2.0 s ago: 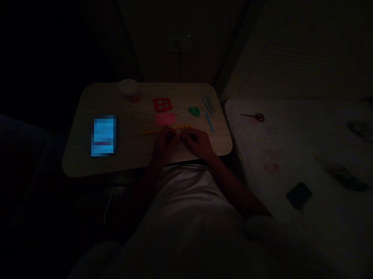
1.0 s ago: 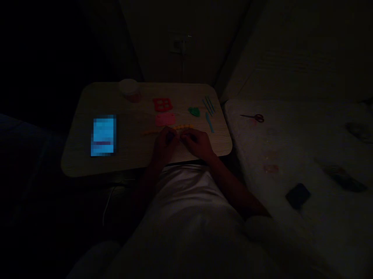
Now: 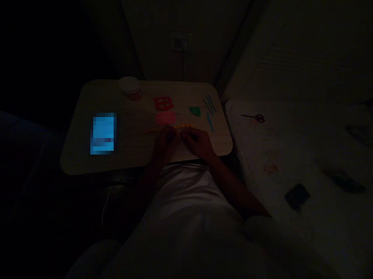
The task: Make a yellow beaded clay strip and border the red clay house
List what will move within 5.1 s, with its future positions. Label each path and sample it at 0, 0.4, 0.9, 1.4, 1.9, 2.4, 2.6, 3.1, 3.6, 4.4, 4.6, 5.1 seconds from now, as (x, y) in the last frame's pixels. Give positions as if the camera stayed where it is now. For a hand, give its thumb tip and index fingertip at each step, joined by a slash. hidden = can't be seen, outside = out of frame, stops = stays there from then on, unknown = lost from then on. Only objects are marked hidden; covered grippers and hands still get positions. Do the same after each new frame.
right hand: (183, 136)/(181, 136) (183, 136)/(181, 136) (183, 136)/(181, 136) (181, 138)/(182, 135) (188, 130)/(185, 135) (186, 132)/(183, 134) (187, 133)/(183, 133) (184, 135)/(181, 130) (182, 136)/(181, 136) (181, 138)/(182, 135) (184, 135)/(185, 133) (193, 125)/(189, 135)

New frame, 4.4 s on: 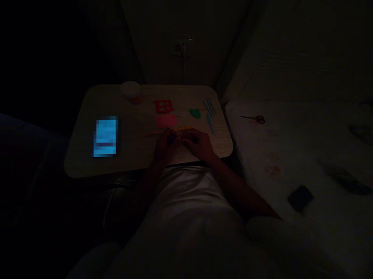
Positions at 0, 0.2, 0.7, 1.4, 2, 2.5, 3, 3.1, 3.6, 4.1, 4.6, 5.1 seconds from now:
right hand: (182, 140)/(182, 137) (184, 137)/(186, 135) (193, 128)/(190, 137) (186, 136)/(187, 135) (191, 134)/(185, 131) (186, 134)/(185, 139) stops

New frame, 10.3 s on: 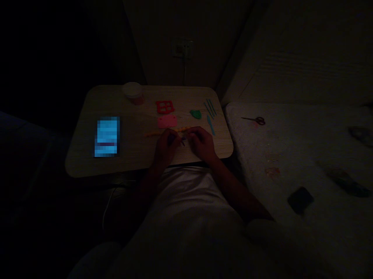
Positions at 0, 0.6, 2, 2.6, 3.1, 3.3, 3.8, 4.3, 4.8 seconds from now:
dark purple clay piece: (182, 142) (180, 141) (177, 135) (182, 135) (183, 135) (182, 136) (179, 135) (185, 138) (185, 140)
left hand: (181, 137)/(177, 138) (173, 140)/(173, 138) (177, 139)/(177, 135) (183, 139)/(180, 136) (183, 140)/(181, 138) (184, 140)/(182, 137) (176, 139)/(176, 134) (171, 132)/(169, 131) (175, 136)/(172, 133)
right hand: (191, 133)/(188, 133) (192, 131)/(187, 136) (189, 135)/(190, 130) (184, 139)/(186, 135) (185, 139)/(186, 138) (184, 139)/(185, 134) (184, 138)/(183, 135) (190, 139)/(185, 137) (189, 141)/(184, 135)

